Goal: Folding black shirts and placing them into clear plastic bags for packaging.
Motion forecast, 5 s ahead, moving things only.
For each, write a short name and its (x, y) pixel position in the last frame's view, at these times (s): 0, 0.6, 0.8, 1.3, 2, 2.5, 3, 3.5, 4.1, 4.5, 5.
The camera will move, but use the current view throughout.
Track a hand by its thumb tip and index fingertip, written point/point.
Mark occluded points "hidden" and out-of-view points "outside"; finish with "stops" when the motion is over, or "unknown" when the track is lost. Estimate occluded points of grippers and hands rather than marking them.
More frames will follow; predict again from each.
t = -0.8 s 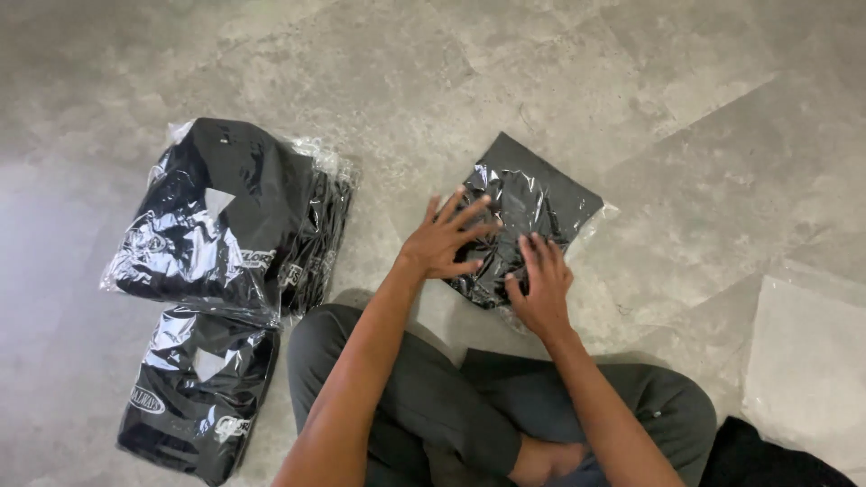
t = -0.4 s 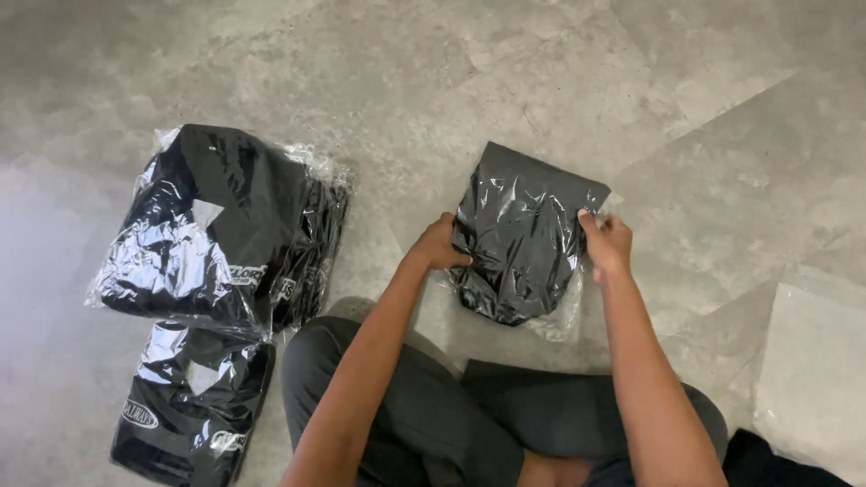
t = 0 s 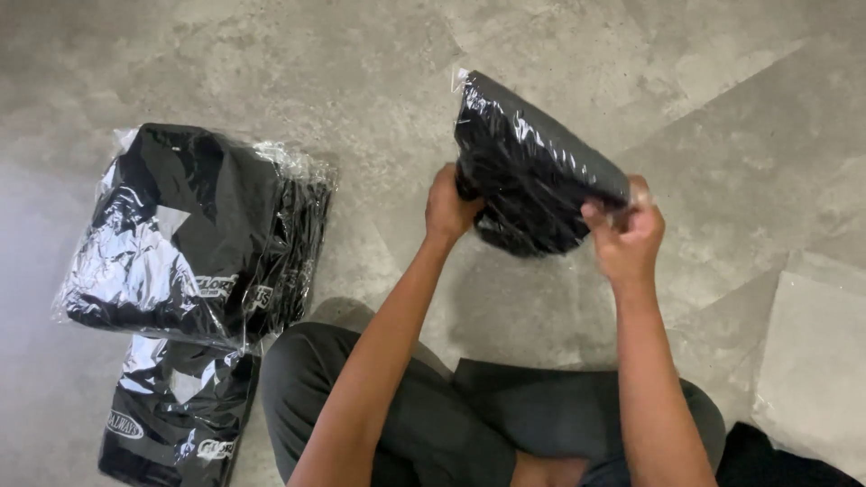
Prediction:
black shirt in clear plastic bag: (532, 169) (530, 228) (535, 226) (530, 226) (530, 226) (530, 226) (530, 226) (530, 226) (513, 262) (364, 318) (196, 404)
left hand: (486, 195)/(466, 176) (452, 218)/(452, 200) (512, 222)/(500, 174) (525, 233)/(529, 197) (525, 230)/(529, 194) (525, 229)/(528, 193) (523, 229)/(527, 194) (526, 230)/(530, 195) (464, 239)/(446, 231) (247, 341)/(243, 315) (112, 423)/(104, 406)
right hand: (579, 205)/(603, 206) (604, 284)/(581, 274) (547, 238)/(581, 198) (528, 234)/(553, 194) (531, 233)/(551, 194) (531, 234)/(550, 194) (531, 232)/(549, 195) (532, 234)/(550, 197) (569, 253)/(570, 267) (445, 290)/(432, 281) (224, 406)/(250, 407)

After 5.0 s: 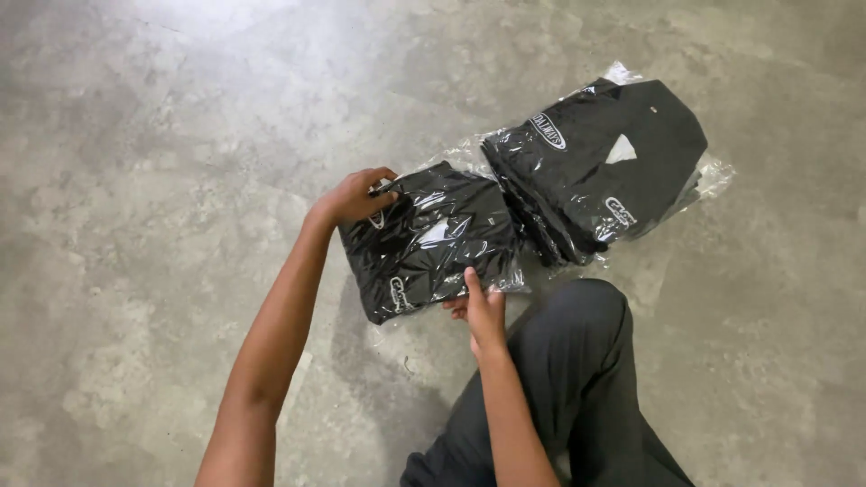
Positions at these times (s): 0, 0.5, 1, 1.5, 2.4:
black shirt in clear plastic bag: (433, 241) (437, 223) (428, 220) stops
left hand: (394, 196)/(393, 179) (398, 181)/(390, 156) (432, 236)/(419, 195) (430, 231)/(418, 191) (439, 258)/(438, 225)
right hand: (468, 268)/(467, 283) (489, 251)/(530, 246) (439, 222)/(443, 181) (437, 220)/(442, 180) (545, 302)/(551, 284)

